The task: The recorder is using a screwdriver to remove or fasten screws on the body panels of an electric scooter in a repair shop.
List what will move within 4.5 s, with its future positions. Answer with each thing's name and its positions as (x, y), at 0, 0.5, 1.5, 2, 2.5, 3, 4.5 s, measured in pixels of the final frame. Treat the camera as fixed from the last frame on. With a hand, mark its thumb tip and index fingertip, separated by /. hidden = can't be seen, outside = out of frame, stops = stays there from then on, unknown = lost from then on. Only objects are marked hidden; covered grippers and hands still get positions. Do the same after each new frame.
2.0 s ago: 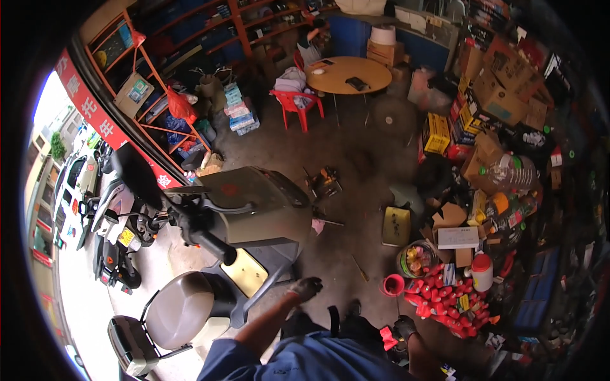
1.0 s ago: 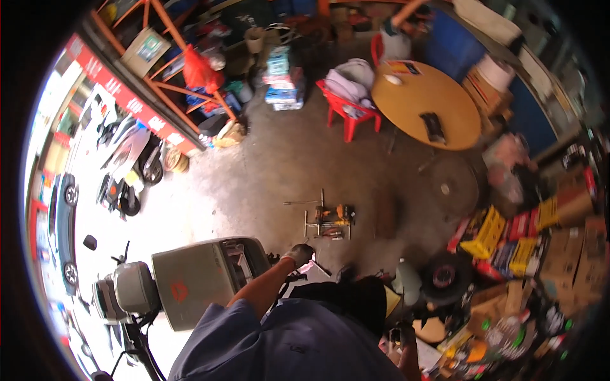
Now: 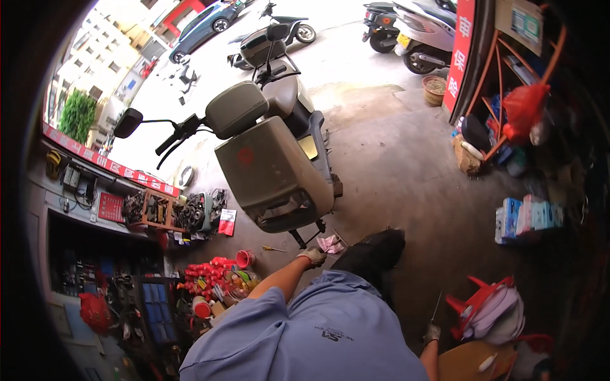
long screwdriver with black and yellow handle: (434, 316) (415, 244) (346, 90) (340, 98) (336, 120) (321, 157) (324, 163)
left hand: (326, 257)/(324, 260) (362, 169)/(362, 175) (350, 128)/(351, 133) (340, 127)/(341, 127) (340, 151)/(340, 149) (323, 179)/(323, 176) (326, 183)/(326, 180)
right hand: (429, 321)/(423, 324) (466, 248)/(465, 254) (355, 79)/(352, 84) (343, 84)/(340, 92) (330, 104)/(332, 108) (318, 136)/(318, 140) (320, 145)/(322, 150)

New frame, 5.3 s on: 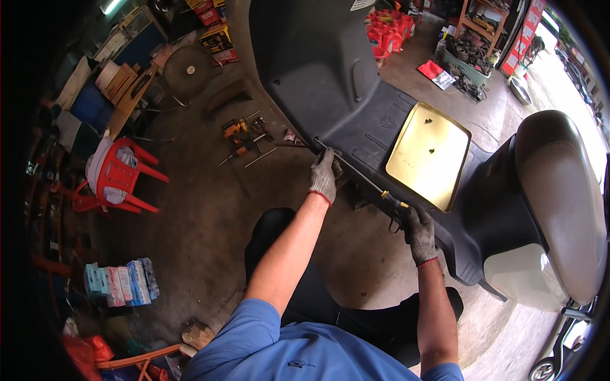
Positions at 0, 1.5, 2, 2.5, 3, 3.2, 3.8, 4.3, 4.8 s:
left hand: (330, 149)/(337, 154) (345, 153)/(351, 163) (389, 180)/(391, 191) (391, 183)/(392, 193) (392, 185)/(392, 193) (392, 186)/(392, 193) (390, 186)/(391, 190) (389, 184)/(390, 187) (389, 185)/(390, 185)
right hand: (408, 205)/(402, 204) (407, 203)/(411, 191) (408, 205)/(401, 200) (407, 212)/(403, 204) (409, 212)/(405, 201) stops

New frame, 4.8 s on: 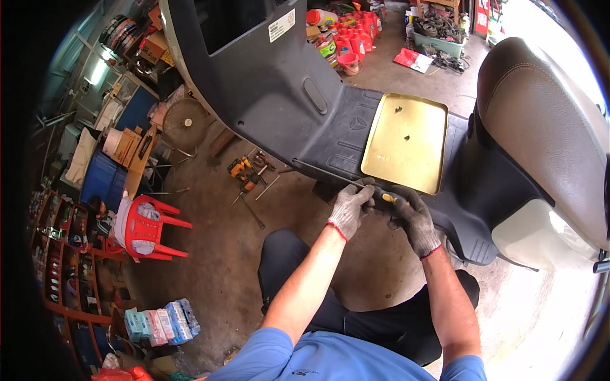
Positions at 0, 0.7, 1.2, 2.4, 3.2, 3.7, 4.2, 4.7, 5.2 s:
long screwdriver with black and yellow handle: (351, 182) (351, 183) (349, 182) (350, 186) (348, 184) (352, 186) (366, 191) (346, 167) (309, 147)
left hand: (370, 184)/(373, 183) (371, 186)/(373, 186) (368, 186)/(370, 185) (371, 190)/(372, 188) (370, 192)/(370, 185) (378, 197)/(378, 190) (282, 161)/(301, 155) (286, 165)/(291, 159) (267, 127)/(278, 129)
right hand: (398, 199)/(393, 192) (396, 200)/(391, 194) (394, 203)/(387, 197) (393, 204)/(388, 196) (392, 210)/(389, 198) (398, 220)/(398, 202) (418, 228)/(415, 205) (404, 191)/(399, 180) (362, 164)/(358, 153)

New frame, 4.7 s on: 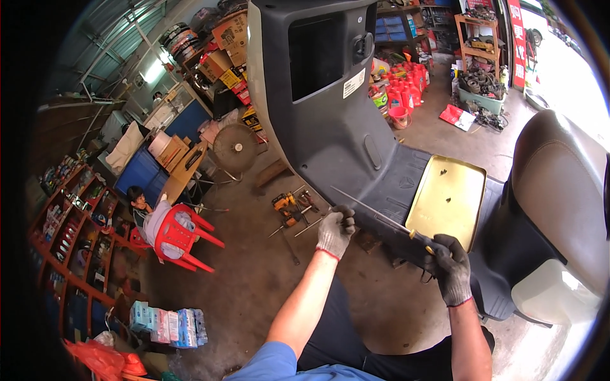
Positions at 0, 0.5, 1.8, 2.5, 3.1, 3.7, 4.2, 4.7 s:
long screwdriver with black and yellow handle: (395, 223) (364, 200) (364, 199) (364, 198) (360, 201) (363, 200) (361, 195) (366, 199)
left hand: (338, 212)/(343, 206) (327, 174)/(336, 178) (326, 172)/(334, 178) (324, 171)/(333, 176) (381, 201)/(386, 212) (383, 198)/(385, 207) stops
right hand: (441, 249)/(438, 239) (409, 222)/(407, 212) (406, 219)/(403, 210) (404, 227)/(402, 212) (397, 228)/(396, 213) (398, 218)/(393, 219) (401, 219)/(399, 211) (404, 222)/(396, 221)

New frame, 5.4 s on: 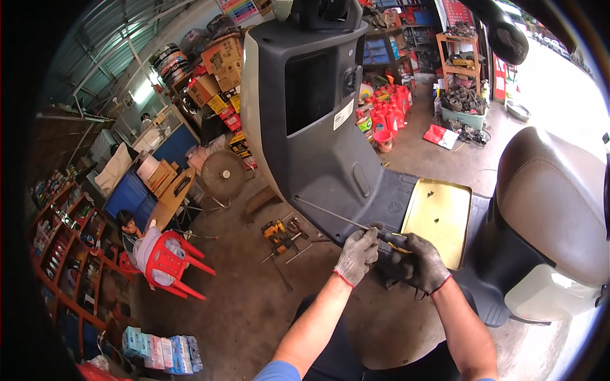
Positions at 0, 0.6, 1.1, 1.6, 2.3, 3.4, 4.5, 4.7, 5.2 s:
long screwdriver with black and yellow handle: (358, 226) (358, 221) (356, 223) (359, 225) (357, 225) (356, 227) (423, 263) (447, 277) (479, 278)
left hand: (372, 224)/(377, 234) (370, 223)/(377, 231) (376, 226)/(377, 233) (378, 230)/(379, 237) (377, 229)/(380, 235) (373, 229)/(377, 231) (366, 204)/(376, 208) (398, 209)/(404, 216) (420, 219)/(427, 206)
right hand: (402, 243)/(394, 239) (404, 241)/(394, 237) (405, 242)/(399, 235) (403, 240)/(398, 234) (402, 246)/(396, 237) (401, 249)/(397, 239) (457, 307)/(457, 301) (475, 326)/(475, 321) (495, 333)/(496, 325)

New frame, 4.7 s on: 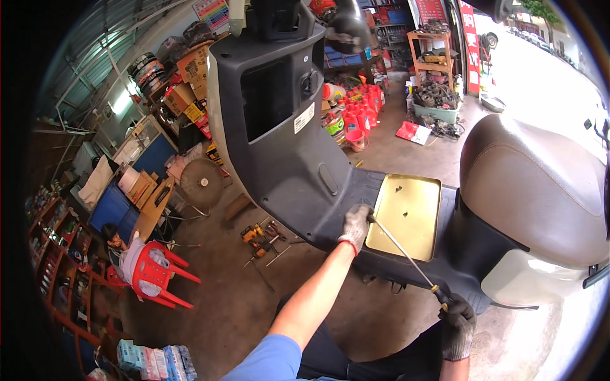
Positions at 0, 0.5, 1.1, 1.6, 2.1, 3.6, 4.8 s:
long screwdriver with black and yellow handle: (417, 269) (451, 268) (455, 276) (453, 212) (490, 126) (442, 122) (329, 78)
scooter handlebar with display and mirror: (281, 15) (281, 15) (281, 15) (281, 15) (281, 15) (268, 5) (266, 51)
left hand: (366, 206)/(372, 212) (388, 213)/(395, 201) (359, 204)/(359, 201) (357, 165)/(358, 157) (409, 173)/(472, 132) (77, 51)/(92, 43) (240, 82)/(250, 94)
right hand: (452, 315)/(452, 310) (473, 321)/(474, 313) (475, 328)/(475, 320) (514, 267)/(508, 254) (566, 167)/(552, 150) (531, 117)/(517, 118) (445, 60)/(429, 71)

